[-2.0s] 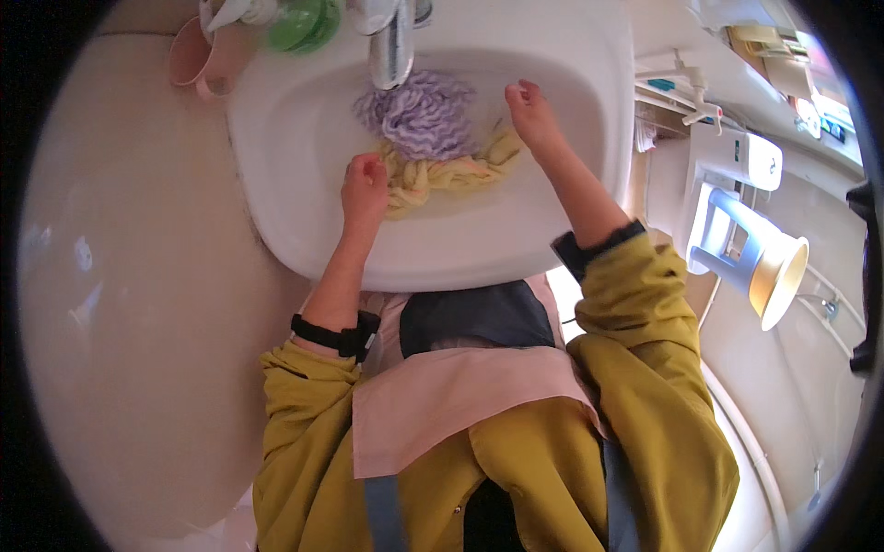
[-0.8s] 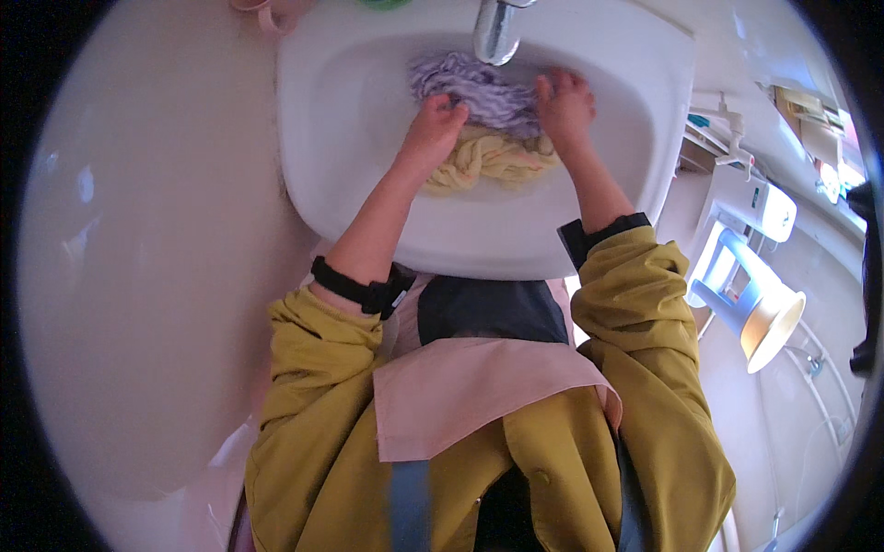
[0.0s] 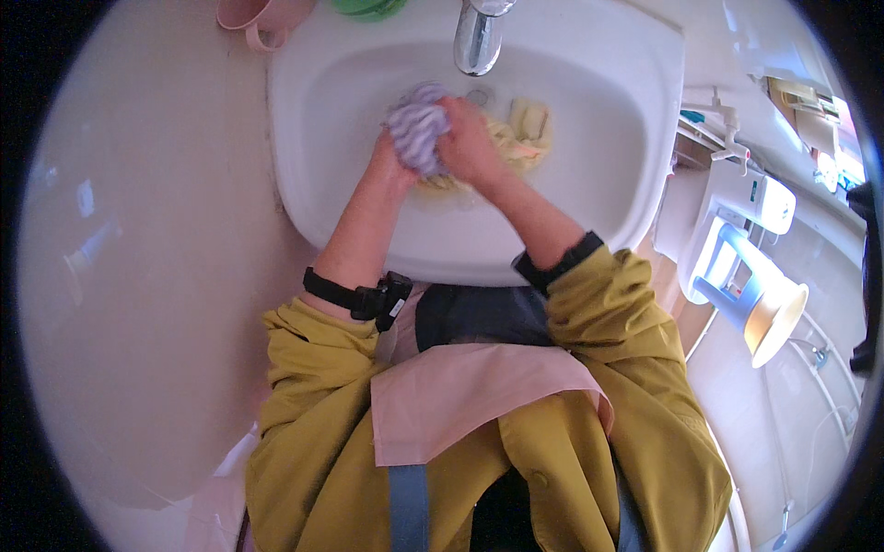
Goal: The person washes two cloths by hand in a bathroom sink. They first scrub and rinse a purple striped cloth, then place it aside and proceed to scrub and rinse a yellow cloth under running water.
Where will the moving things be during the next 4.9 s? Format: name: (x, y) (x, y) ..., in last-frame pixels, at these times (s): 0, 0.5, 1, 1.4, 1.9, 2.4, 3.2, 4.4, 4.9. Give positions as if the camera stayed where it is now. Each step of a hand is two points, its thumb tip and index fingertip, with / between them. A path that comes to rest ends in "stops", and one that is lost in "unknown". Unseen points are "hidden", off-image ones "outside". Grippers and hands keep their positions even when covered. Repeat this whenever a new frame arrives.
purple striped cloth: (418, 130) (427, 98) (427, 104) (429, 105) (464, 107) (464, 111) (460, 127) (435, 129) (480, 129)
yellow cloth: (506, 145) (474, 155) (447, 177) (444, 196) (354, 161) (394, 135) stops
left hand: (419, 99)/(438, 98) (447, 151)/(430, 108) (425, 143)/(429, 150) (425, 139)/(429, 134) (330, 106)/(299, 87) (432, 127)/(438, 138) (422, 142)/(409, 119) (442, 121)/(459, 126) (455, 166)/(442, 163)
right hand: (441, 133)/(434, 109) (498, 131)/(500, 96) (454, 150)/(482, 143) (486, 136)/(496, 127) (548, 114)/(566, 93) (503, 143)/(505, 122) (553, 130)/(545, 96) (439, 187)/(444, 174) (510, 138)/(516, 119)

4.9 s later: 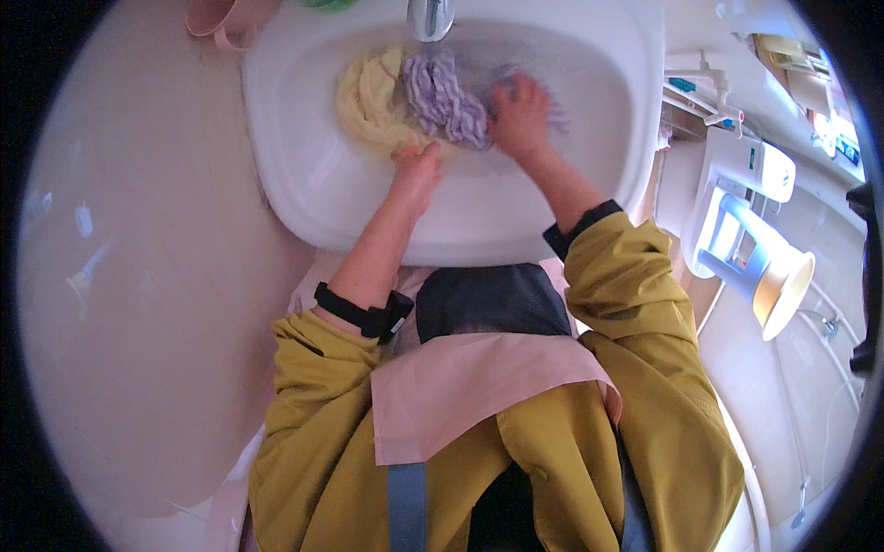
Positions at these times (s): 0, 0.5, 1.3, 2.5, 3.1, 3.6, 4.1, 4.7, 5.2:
purple striped cloth: (463, 105) (437, 102) (494, 104) (472, 132) (480, 117) (449, 109) (459, 115) (434, 103) (459, 103)
yellow cloth: (373, 101) (373, 101) (388, 97) (410, 52) stops
left hand: (439, 144)/(428, 142) (420, 88)/(446, 77) (414, 142)/(406, 128) (439, 134)/(428, 144) (477, 102)/(491, 112) (404, 100)/(373, 92) (377, 117)/(340, 103) (418, 87)/(438, 101) (435, 114)/(430, 105)
right hand: (493, 111)/(497, 92) (435, 146)/(446, 116) (488, 158)/(498, 127) (502, 99)/(513, 79) (501, 95)/(516, 92) (495, 145)/(510, 137) (545, 104)/(557, 91) (440, 128)/(460, 116) (511, 98)/(526, 81)

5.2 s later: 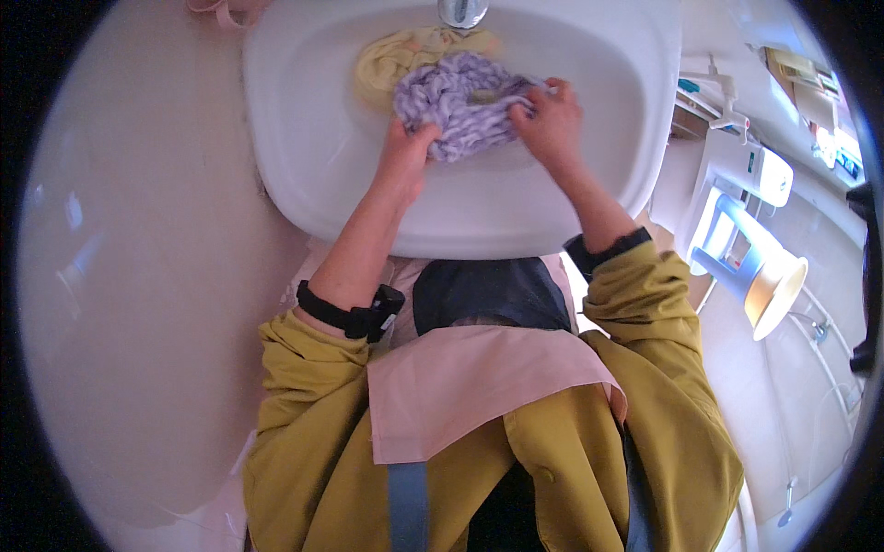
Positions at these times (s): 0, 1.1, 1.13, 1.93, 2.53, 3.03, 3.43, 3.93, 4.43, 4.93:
purple striped cloth: (460, 106) (447, 101) (449, 101) (452, 100) (476, 105) (415, 162) (469, 130) (455, 101) (425, 140) (454, 142)
left hand: (434, 119)/(429, 108) (449, 112)/(464, 109) (452, 111)/(464, 107) (431, 104)/(435, 115) (441, 104)/(454, 113) (440, 136)/(458, 122) (413, 128)/(407, 116) (450, 135)/(440, 98) (402, 95)/(443, 102) (430, 123)/(435, 122)
right hand: (515, 104)/(532, 87) (442, 123)/(452, 123) (455, 112)/(466, 113) (454, 125)/(470, 108) (451, 143)/(474, 92) (426, 174)/(408, 127) (533, 116)/(554, 95) (481, 122)/(486, 87) (426, 163)/(433, 135) (478, 117)/(487, 98)

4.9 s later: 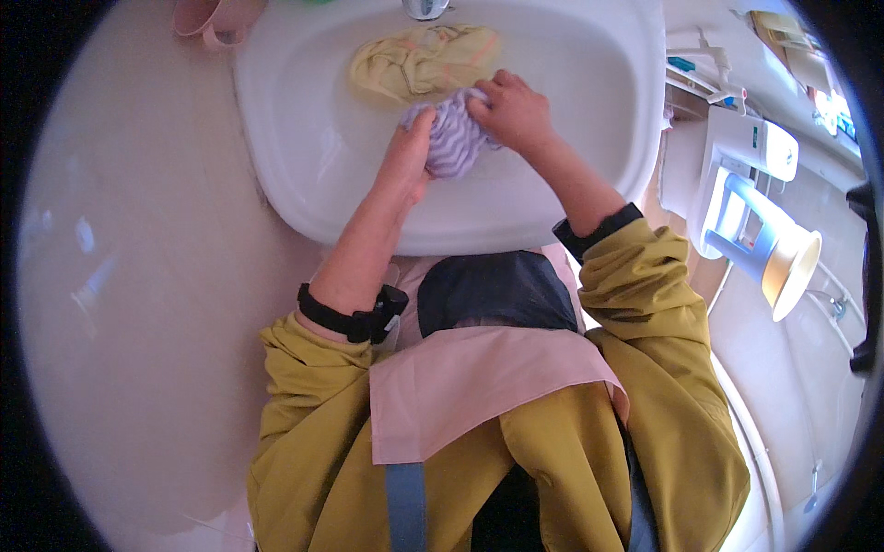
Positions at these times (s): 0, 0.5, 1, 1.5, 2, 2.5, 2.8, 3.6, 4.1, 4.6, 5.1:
purple striped cloth: (453, 131) (447, 101) (407, 131) (433, 134) (433, 101) (388, 124) (391, 136) (452, 105) (407, 135) (448, 130) (427, 141)
left hand: (428, 114)/(433, 114) (447, 130)/(428, 101) (381, 94)/(419, 92) (402, 110)/(412, 110) (430, 138)/(420, 102) (368, 110)/(396, 106) (383, 107)/(406, 99) (433, 139)/(412, 102) (396, 103)/(430, 101) (411, 98)/(387, 95) (389, 146)/(345, 116)
right hand: (474, 105)/(482, 87) (476, 121)/(465, 91) (409, 155)/(406, 129) (466, 116)/(462, 93) (475, 135)/(452, 105) (396, 145)/(402, 132) (382, 148)/(390, 131) (486, 110)/(500, 79) (403, 167)/(401, 137) (503, 104)/(500, 112) (488, 134)/(509, 107)

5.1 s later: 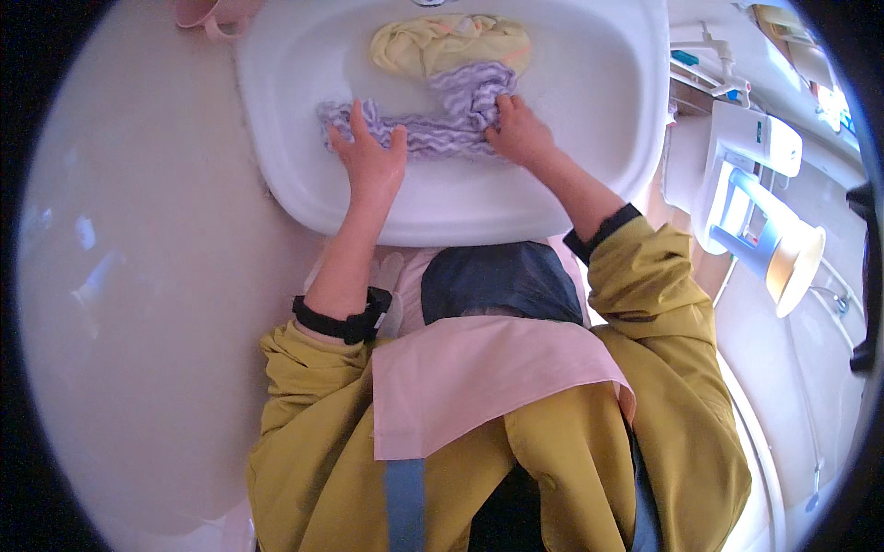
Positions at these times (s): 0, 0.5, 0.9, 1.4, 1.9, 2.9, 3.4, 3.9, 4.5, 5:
purple striped cloth: (435, 127) (390, 124) (453, 134) (444, 109) (410, 127) (415, 114) (461, 118) (423, 137) (385, 111) (405, 124)
yellow cloth: (450, 46) (450, 46) (450, 46) (450, 46) (450, 46) (450, 46) (450, 46) (450, 46) (450, 46) (474, 67)
left hand: (398, 132)/(354, 102) (405, 89)/(442, 100) (439, 110)/(449, 110) (409, 117)/(396, 123) (421, 101)/(440, 98) (394, 92)/(439, 102) (409, 92)/(427, 93) (382, 131)/(336, 121) (391, 103)/(417, 108) (420, 135)/(376, 103)
right hand: (496, 122)/(518, 95) (405, 162)/(423, 146) (470, 84)/(489, 82) (486, 113)/(496, 81) (401, 175)/(404, 142) (436, 142)/(437, 112) (514, 81)/(507, 87) (508, 127)/(509, 107) (410, 134)/(419, 131) (497, 85)/(504, 58)

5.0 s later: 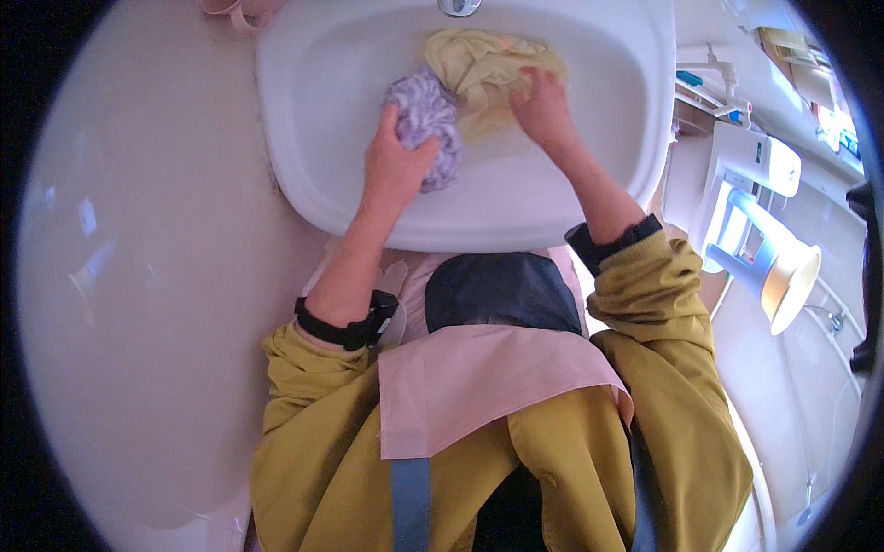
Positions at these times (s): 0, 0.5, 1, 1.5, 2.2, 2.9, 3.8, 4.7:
purple striped cloth: (424, 124) (406, 79) stops
yellow cloth: (490, 76) (499, 76) (472, 118) (485, 110) (478, 117) (478, 113) (473, 121) (512, 95)
left hand: (434, 138)/(393, 104) (429, 123)/(412, 109) (453, 89)/(475, 91) (434, 114)/(427, 121) (450, 104)/(460, 97) (450, 115)/(442, 118) (449, 126)/(438, 129) (496, 117)/(479, 114)
right hand: (509, 95)/(517, 70) (499, 102)/(520, 78) (467, 112)/(478, 102) (513, 123)/(508, 91) (493, 94)/(493, 98) (489, 114)/(502, 88) (500, 131)/(505, 107) (523, 99)/(523, 88)

